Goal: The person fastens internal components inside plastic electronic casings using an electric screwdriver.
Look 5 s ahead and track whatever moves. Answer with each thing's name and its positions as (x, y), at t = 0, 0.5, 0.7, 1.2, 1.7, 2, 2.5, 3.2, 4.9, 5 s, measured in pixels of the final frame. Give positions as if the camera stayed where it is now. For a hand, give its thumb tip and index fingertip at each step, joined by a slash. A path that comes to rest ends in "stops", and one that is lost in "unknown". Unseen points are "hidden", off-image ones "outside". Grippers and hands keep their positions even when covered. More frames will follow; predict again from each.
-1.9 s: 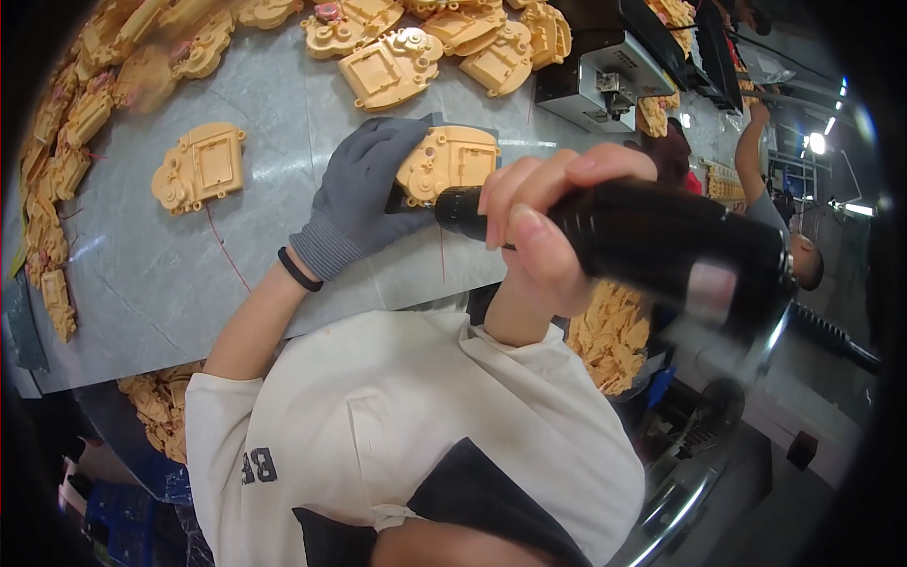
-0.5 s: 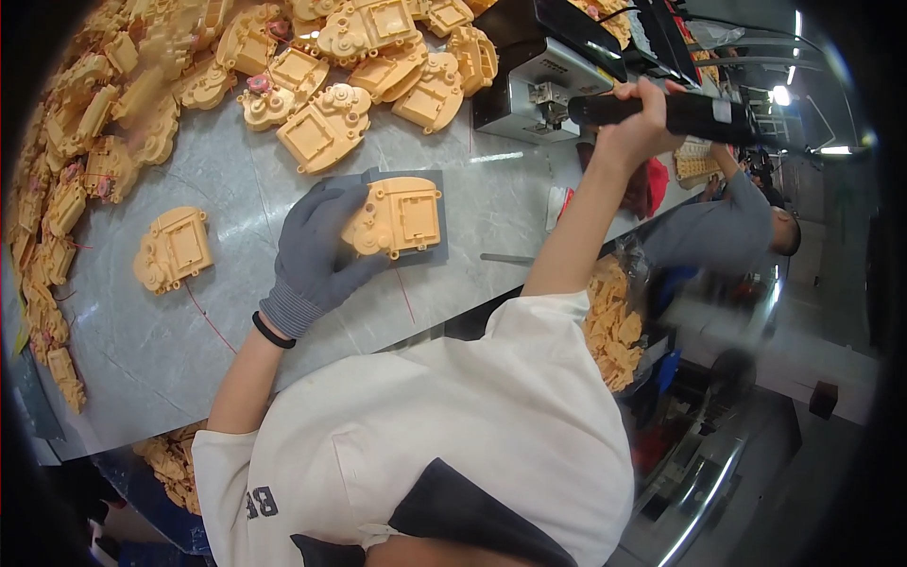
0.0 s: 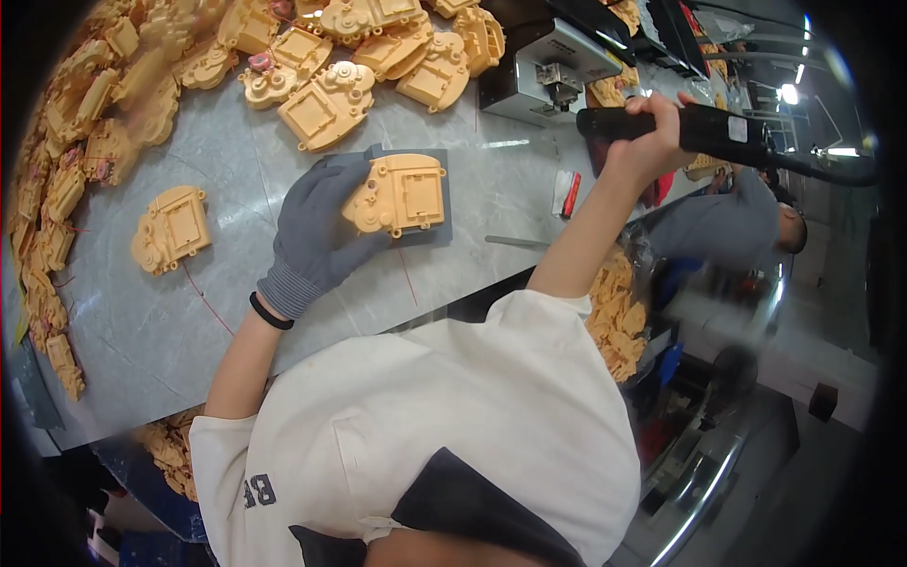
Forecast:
black electric screwdriver: (677, 129) (666, 89) (634, 89) (658, 76) (662, 78) (656, 70) (623, 162) (507, 59) (575, 189) (592, 191)
yellow plastic casing: (172, 228) (172, 228) (172, 228) (172, 228) (172, 228) (172, 228) (172, 228) (172, 228) (172, 228) (193, 190)
left hand: (382, 235)/(365, 166) (380, 235)/(362, 167) (381, 233)/(362, 164) (382, 233)/(362, 166) (385, 233)/(367, 164) (385, 232)/(362, 164) (389, 227)/(366, 158) (386, 232)/(366, 164) (154, 311)/(111, 291) (194, 214)/(176, 152)
right hand: (650, 98)/(675, 95) (635, 59)/(655, 62) (612, 70)/(634, 68) (631, 54)/(650, 56) (640, 51)/(661, 52) (629, 47)/(647, 48) (565, 134)/(601, 64) (401, 88)/(434, 29) (566, 159)/(590, 125) (595, 173)/(620, 135)

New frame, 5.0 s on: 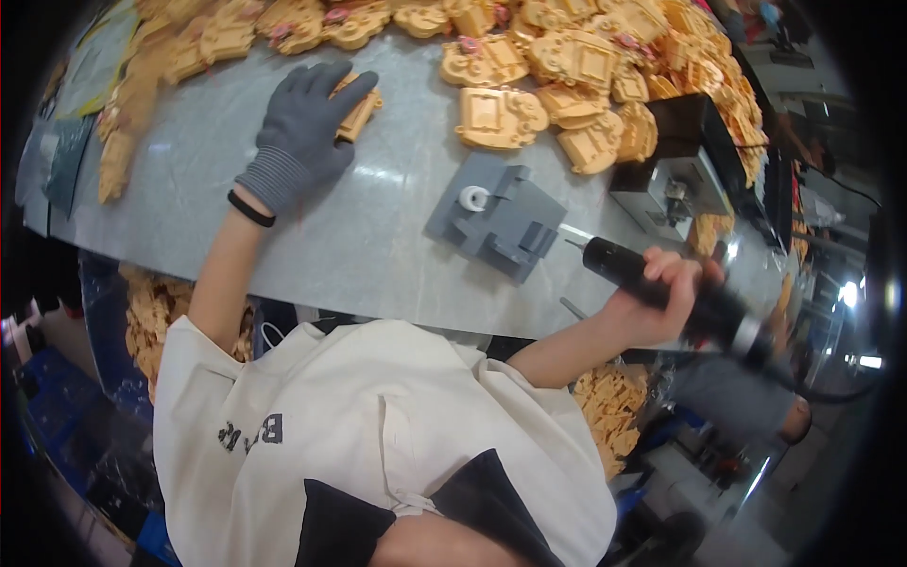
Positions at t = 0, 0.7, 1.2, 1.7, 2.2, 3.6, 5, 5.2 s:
black electric screwdriver: (675, 295) (676, 397) (685, 385) (671, 389) (672, 417) (711, 222) (677, 291) (666, 296)
yellow plastic casing: (351, 106) (527, 212) (504, 219) (501, 215) (491, 208) (510, 226) (526, 223) (528, 221)
gray plastic holding jig: (496, 217) (496, 217) (509, 227) (515, 233) (530, 229) stops
thin metal tweezers: (575, 310) (575, 310) (575, 310) (575, 310) (596, 322) (606, 318) stops
left hand: (336, 127)/(361, 65) (500, 239)/(571, 200) (480, 240)/(545, 201) (474, 238)/(544, 197) (579, 325)/(584, 315) (478, 251)/(515, 189) (495, 254)/(526, 196) (498, 251)/(530, 194)
right hand: (685, 280)/(713, 260) (692, 375)/(708, 382) (690, 356)/(703, 365) (676, 365)/(691, 368) (680, 406)/(695, 409) (753, 202)/(761, 205) (620, 254)/(669, 229) (601, 251)/(656, 247)

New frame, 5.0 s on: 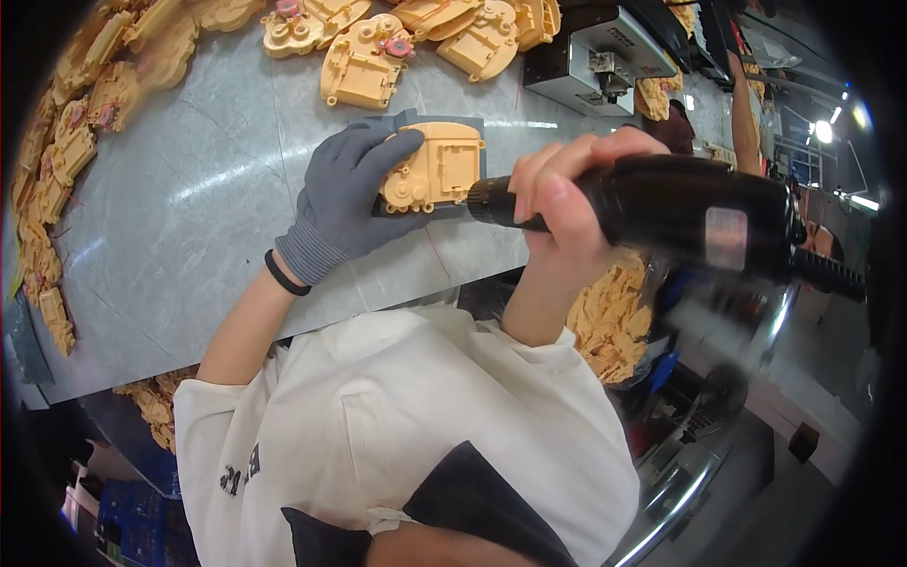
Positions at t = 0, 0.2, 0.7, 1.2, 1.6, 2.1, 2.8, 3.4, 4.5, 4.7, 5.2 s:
black electric screwdriver: (641, 210) (627, 221) (743, 135) (680, 238) (650, 116) (614, 50) (712, 92) (585, 229) (705, 64) (706, 75) (710, 79)
yellow plastic casing: (432, 166) (434, 164) (441, 166) (440, 157) (435, 162) (440, 162) (435, 170) (438, 166) (452, 165) (373, 174) hidden
left hand: (417, 209)/(420, 136) (419, 205)/(424, 133) (423, 210)/(425, 135) (425, 202)/(420, 122) (427, 204)/(411, 114) (429, 205)/(420, 119) (416, 212)/(420, 137) (420, 212)/(432, 139) (435, 198)/(469, 124) (339, 236)/(319, 147) (89, 393)/(78, 416)
right hand: (549, 180)/(607, 128) (522, 186)/(596, 157) (721, 94)/(745, 98) (632, 198)/(699, 143) (528, 80)/(586, 22) (466, 44)/(508, 13) (679, 68)/(699, 68) (468, 210)/(539, 142) (680, 35)/(704, 38) (676, 42)/(702, 42) (692, 46)/(714, 49)

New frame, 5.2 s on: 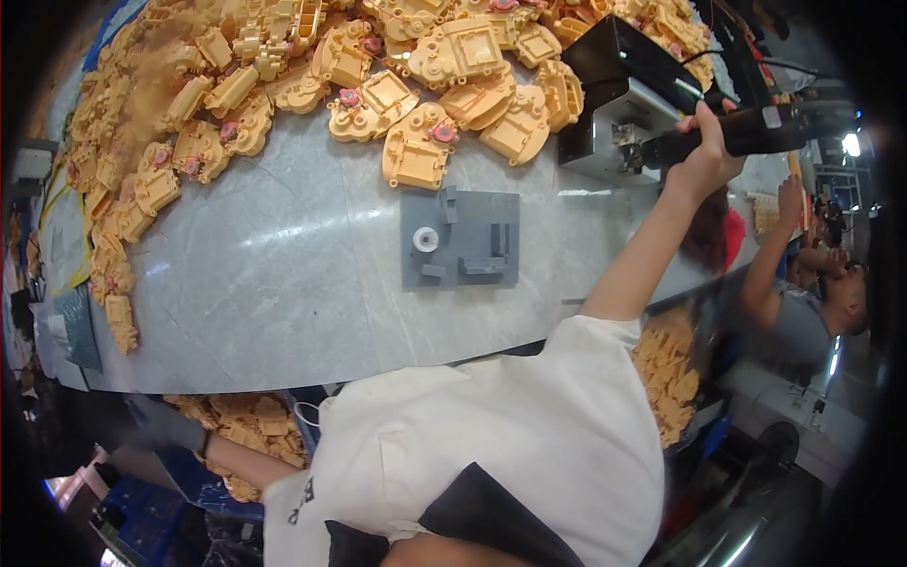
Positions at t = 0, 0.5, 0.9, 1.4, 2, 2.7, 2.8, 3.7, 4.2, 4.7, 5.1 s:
black electric screwdriver: (723, 137) (728, 145) (723, 141) (728, 150) (727, 147) (725, 149) (723, 150) (658, 195) (623, 159) (601, 153) (613, 185)
yellow plastic casing with pink gear: (419, 146) (449, 163) (455, 205) (511, 243) (501, 257) (475, 228) (451, 211) (453, 195) stops
gray plastic holding jig: (459, 240) (459, 240) (459, 240) (459, 240) (459, 240) (483, 233) (463, 214) (460, 203) stops
left hand: (142, 385)/(125, 399) (424, 142)/(454, 129) (432, 201)/(428, 180) (489, 263)/(517, 192) (448, 269)/(517, 210) (456, 264)/(488, 200) (442, 250)/(457, 180) (438, 237)/(431, 175) stops
right hand: (702, 106)/(724, 104) (700, 117)/(723, 115) (702, 109)/(721, 110) (715, 114)/(717, 125) (713, 114)/(722, 114) (706, 116)/(726, 116) (705, 116)/(726, 117) (597, 179)/(630, 110) (515, 164)/(554, 105) (495, 167)/(529, 121) (499, 181)/(539, 140)

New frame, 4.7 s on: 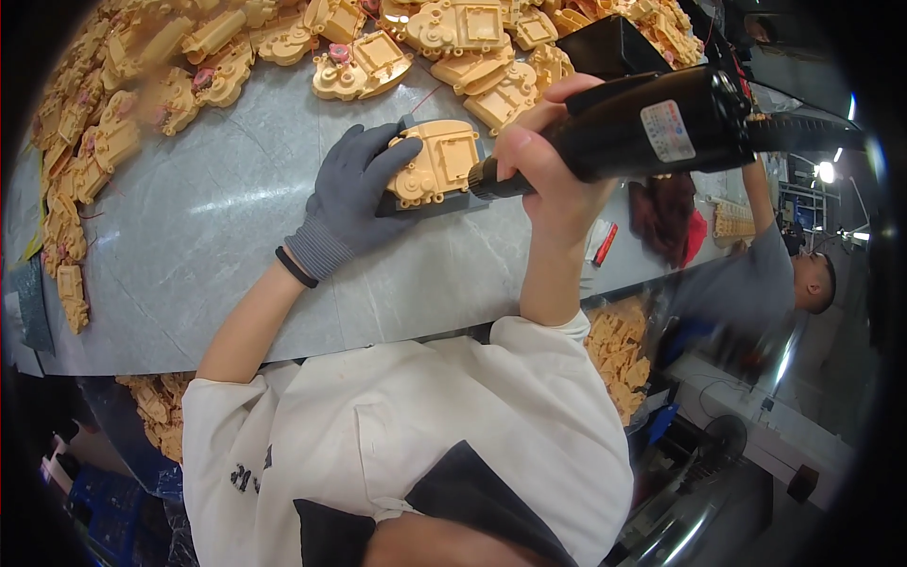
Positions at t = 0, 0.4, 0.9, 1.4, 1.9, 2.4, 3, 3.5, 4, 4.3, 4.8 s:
black electric screwdriver: (612, 135) (622, 166) (616, 159) (712, 153) (632, 245) (568, 169) (558, 163) (536, 162) (725, 203) (707, 161) (716, 209)
left hand: (415, 207)/(419, 141) (418, 207)/(420, 140) (418, 208)/(421, 142) (410, 208)/(405, 128) (415, 203)/(411, 125) (422, 207)/(412, 125) (426, 207)/(411, 128) (421, 204)/(411, 128) (416, 204)/(410, 133) stops
right hand: (503, 133)/(543, 93) (505, 148)/(552, 113) (505, 147)/(547, 101) (703, 125)/(724, 128) (571, 215)/(633, 144) (477, 161)/(514, 82) (467, 150)/(510, 83) (436, 152)/(491, 116) (713, 171)/(735, 168) (675, 126)/(697, 128) (701, 180)/(724, 176)

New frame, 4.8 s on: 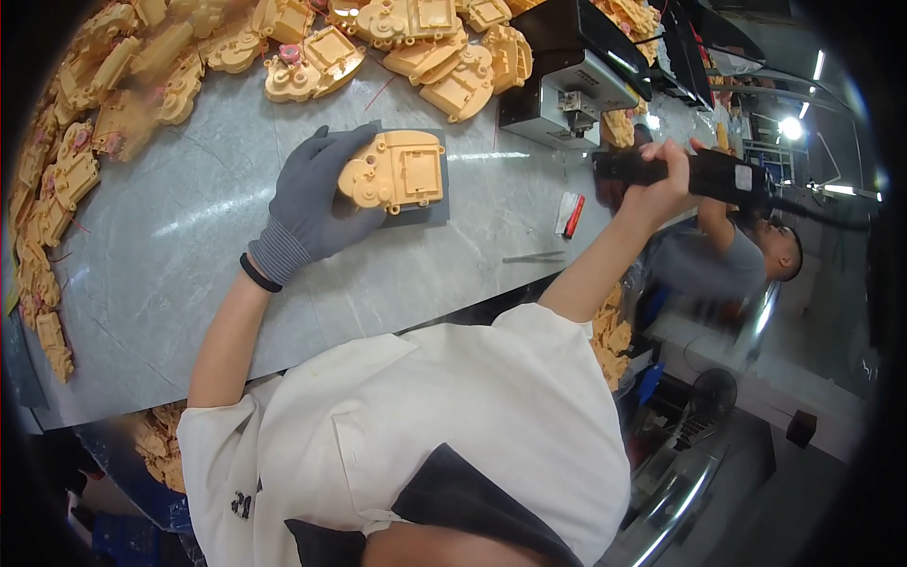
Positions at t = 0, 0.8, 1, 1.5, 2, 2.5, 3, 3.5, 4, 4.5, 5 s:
black electric screwdriver: (683, 172) (624, 235) (605, 217) (577, 191) (541, 165) (545, 167) (548, 164) (541, 158) (550, 95) (514, 59) (484, 41)
left hand: (373, 205)/(372, 127) (369, 204)/(364, 128) (369, 205)/(364, 128) (379, 219)/(361, 152) (376, 212)/(363, 184) (367, 207)/(364, 188) (367, 201)/(368, 178) (372, 202)/(366, 180) (392, 205)/(359, 131) stops
right hand: (666, 145)/(688, 139) (594, 213)/(613, 202) (581, 200)/(601, 191) (603, 180)/(629, 134) (547, 144)/(577, 93) (547, 146)/(575, 93) (554, 143)/(580, 90) (542, 137)/(570, 82) (471, 58)/(529, 17) (411, 48)/(463, 11) (391, 57)/(432, 20)

